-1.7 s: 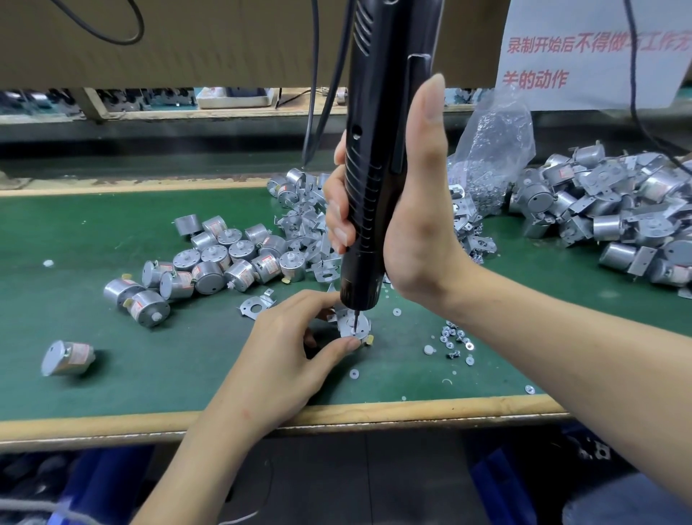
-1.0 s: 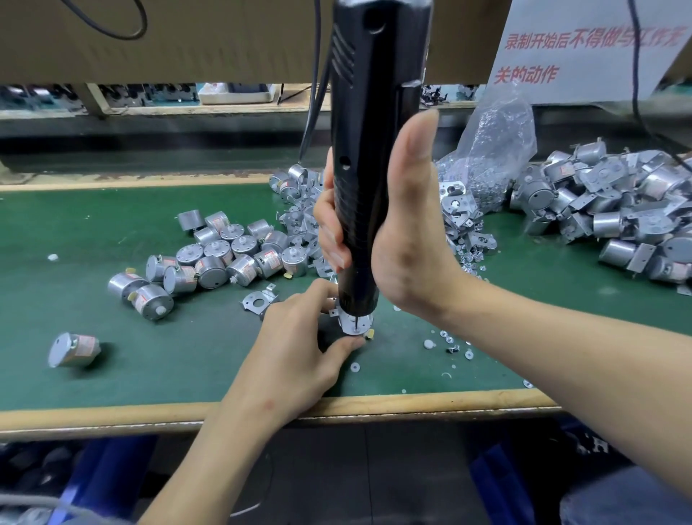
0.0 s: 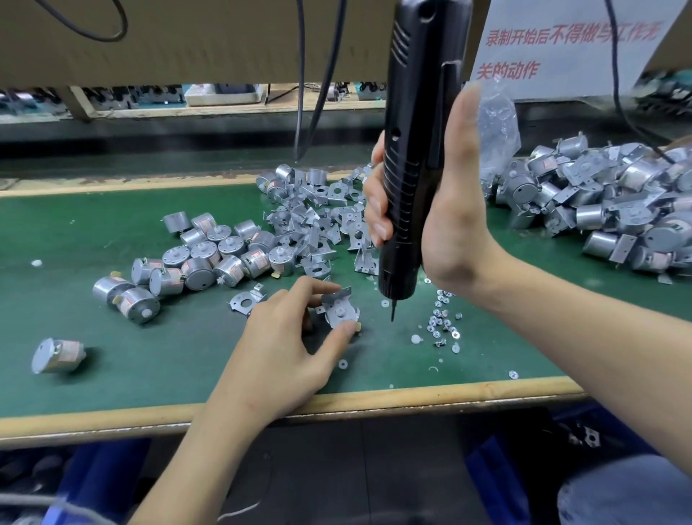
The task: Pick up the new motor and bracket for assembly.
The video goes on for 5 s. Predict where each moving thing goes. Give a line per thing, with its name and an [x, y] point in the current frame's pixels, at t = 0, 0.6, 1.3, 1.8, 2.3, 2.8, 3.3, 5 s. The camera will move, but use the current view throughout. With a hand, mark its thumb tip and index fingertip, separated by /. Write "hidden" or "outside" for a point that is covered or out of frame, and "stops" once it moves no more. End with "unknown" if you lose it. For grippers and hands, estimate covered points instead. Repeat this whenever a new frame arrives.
black electric screwdriver: [416, 152] [453, 178] [448, 179] [436, 174] [433, 174] [436, 176] [435, 179] [335, 156]
right hand: [444, 65]/[371, 173] [503, 130]/[405, 196] [498, 124]/[402, 196] [490, 126]/[388, 193] [486, 129]/[386, 195] [485, 122]/[384, 195] [484, 127]/[391, 198] [371, 80]/[307, 157]

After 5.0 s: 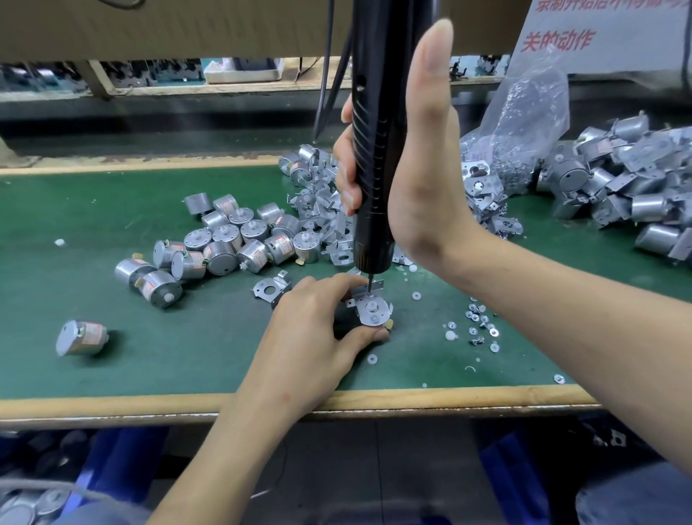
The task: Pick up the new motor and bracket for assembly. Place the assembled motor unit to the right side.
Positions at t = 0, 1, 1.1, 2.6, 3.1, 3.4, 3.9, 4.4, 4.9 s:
black electric screwdriver: [381, 130] [389, 113] [389, 115] [470, 35] [399, 62] [425, 63] [522, 143] [519, 159] [538, 138]
silver cylindrical motor: [160, 288] [160, 288] [160, 288] [160, 288] [151, 287] [146, 287] hidden hidden hidden
silver cylindrical motor: [82, 338] [82, 338] [82, 338] [82, 338] [82, 338] [104, 330] [144, 318] [173, 328] [173, 328]
silver cylindrical motor: [134, 273] [134, 273] [134, 273] [134, 273] [124, 272] [117, 272] [156, 271] stops
left hand: [389, 329]/[369, 278] [392, 327]/[368, 280] [393, 329]/[369, 281] [383, 295]/[372, 277] [224, 261]/[162, 235] [192, 265]/[126, 256] [275, 283]/[251, 273] [271, 275]/[254, 272] [255, 273]/[230, 263]
right hand: [432, 37]/[350, 130] [433, 52]/[355, 142] [411, 59]/[360, 135] outside [358, 51]/[359, 53] [362, 4]/[382, 59] [611, 36]/[469, 150] [581, 70]/[465, 163] [606, 46]/[481, 141]

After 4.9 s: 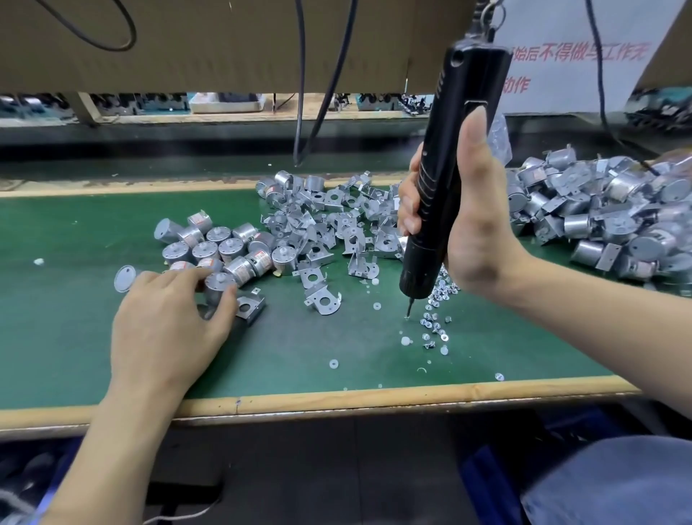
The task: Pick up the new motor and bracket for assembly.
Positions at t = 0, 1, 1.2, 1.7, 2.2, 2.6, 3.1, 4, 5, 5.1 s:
black electric screwdriver: [450, 171] [430, 179] [423, 179] [423, 181] [418, 185] [416, 174] [407, 172] [372, 149] [348, 166] [345, 167]
silver cylindrical motor: [220, 287] [341, 329] stops
metal mounting bracket: [322, 301] [322, 301] [322, 301] [322, 301] [322, 301] [322, 301] [324, 303] [338, 323] stops
left hand: [227, 287]/[205, 279] [347, 344]/[347, 308] [346, 345]/[348, 304] [347, 342]/[345, 309] [353, 342]/[341, 303] [328, 321]/[322, 301] [318, 323]/[315, 299] [345, 342]/[339, 304] [350, 348]/[344, 301] [353, 348]/[347, 308]
right hand: [471, 109]/[411, 172] [443, 122]/[392, 178] [439, 122]/[385, 181] [439, 130]/[383, 187] [431, 130]/[378, 190] [436, 119]/[371, 173] [419, 122]/[369, 170] [385, 71]/[341, 123] [344, 100]/[308, 166] [335, 85]/[307, 174]

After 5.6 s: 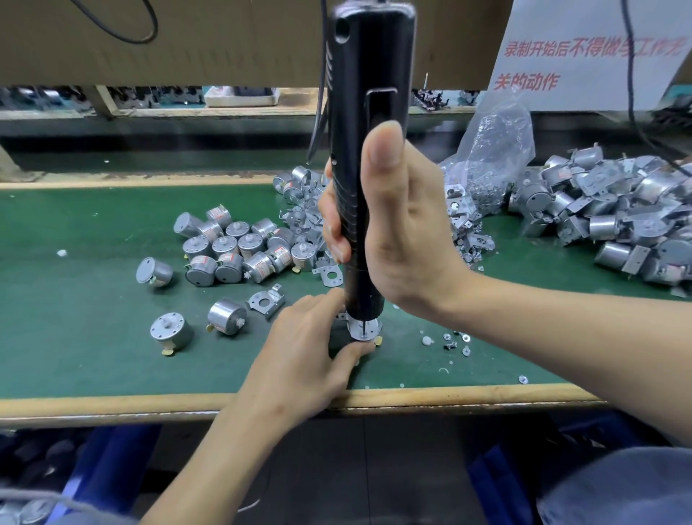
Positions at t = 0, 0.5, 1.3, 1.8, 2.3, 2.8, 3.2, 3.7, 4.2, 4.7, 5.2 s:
black electric screwdriver: [362, 157] [391, 155] [478, 175] [469, 166] [449, 162] [445, 163] [443, 166] [443, 167] [443, 169] [438, 171] [429, 171]
left hand: [374, 341]/[362, 320] [374, 338]/[366, 303] [368, 327]/[371, 299] [368, 328]/[370, 298] [370, 327]/[371, 298] [370, 327]/[371, 298] [370, 328]/[371, 297] [370, 327]/[371, 298] [369, 327]/[372, 298] [381, 336]/[373, 300] [376, 348]/[364, 300]
right hand: [372, 110]/[329, 188] [408, 71]/[350, 169] [522, 118]/[443, 177] [513, 121]/[434, 173] [488, 121]/[410, 171] [484, 124]/[409, 173] [485, 123]/[408, 173] [477, 120]/[402, 176] [477, 128]/[404, 177] [469, 128]/[399, 184] [461, 127]/[389, 182]

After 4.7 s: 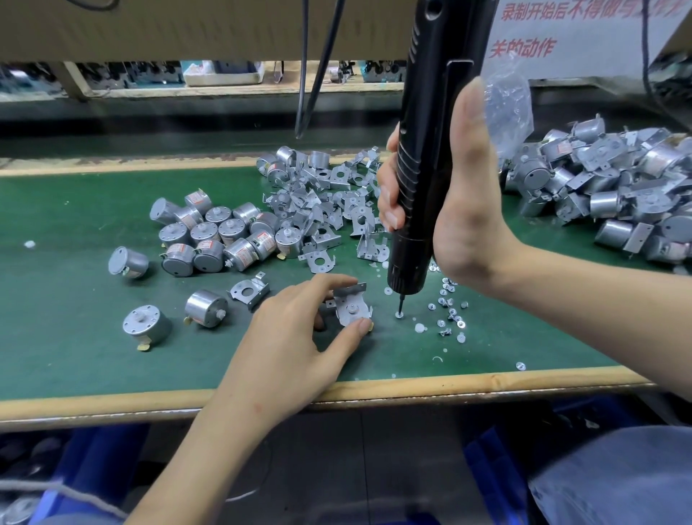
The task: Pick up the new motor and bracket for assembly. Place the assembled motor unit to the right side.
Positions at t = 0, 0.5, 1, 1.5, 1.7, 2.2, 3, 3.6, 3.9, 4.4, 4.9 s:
black electric screwdriver: [430, 146] [421, 147] [409, 126] [381, 126] [377, 125] [354, 124] [373, 118] [411, 37] stops
silver cylindrical motor: [354, 314] [353, 314] [355, 316] [356, 316] [356, 316] [356, 317] [357, 315] [357, 285] [526, 164] hidden hidden
metal mounting bracket: [351, 304] [351, 304] [353, 307] [354, 309] [353, 308] [354, 309] [354, 309] [352, 274] [527, 154] hidden hidden
left hand: [370, 325]/[362, 286] [366, 337]/[353, 287] [368, 333]/[353, 292] [367, 333]/[351, 287] [367, 332]/[351, 286] [367, 330]/[351, 284] [369, 330]/[351, 283] [349, 309]/[340, 258] [458, 289]/[419, 221] [481, 330]/[465, 273] [392, 310]/[383, 281]
right hand: [463, 83]/[386, 157] [454, 80]/[374, 156] [437, 21]/[361, 117] [403, 27]/[337, 102] [395, 38]/[335, 110] [353, 30]/[315, 146] [315, 80]/[344, 133] [353, 290]/[357, 285] [527, 168]/[510, 183] outside [389, 165]/[477, 128]

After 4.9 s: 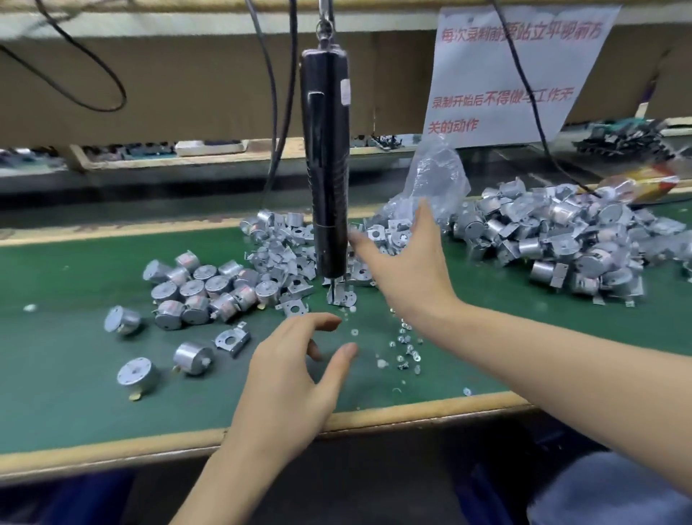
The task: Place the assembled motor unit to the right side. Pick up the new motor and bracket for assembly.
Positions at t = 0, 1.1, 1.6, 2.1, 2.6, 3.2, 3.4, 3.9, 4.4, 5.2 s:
black electric screwdriver: [328, 162] [369, 200] [383, 218] [375, 215] [378, 219] [381, 212] [385, 211] [383, 215] [381, 221] [389, 219]
silver cylindrical motor: [192, 358] [289, 336] [319, 351] stops
left hand: [353, 348]/[344, 324] [305, 339]/[295, 323] [336, 361]/[323, 334] [336, 361]/[322, 337] stops
right hand: [344, 230]/[416, 197] [401, 211]/[354, 271] [410, 229]/[365, 286] [403, 228]/[361, 286] [404, 232]/[364, 287] [408, 227]/[364, 283] [412, 230]/[366, 282] [411, 230]/[368, 288] [408, 237]/[366, 293] [419, 235]/[373, 291]

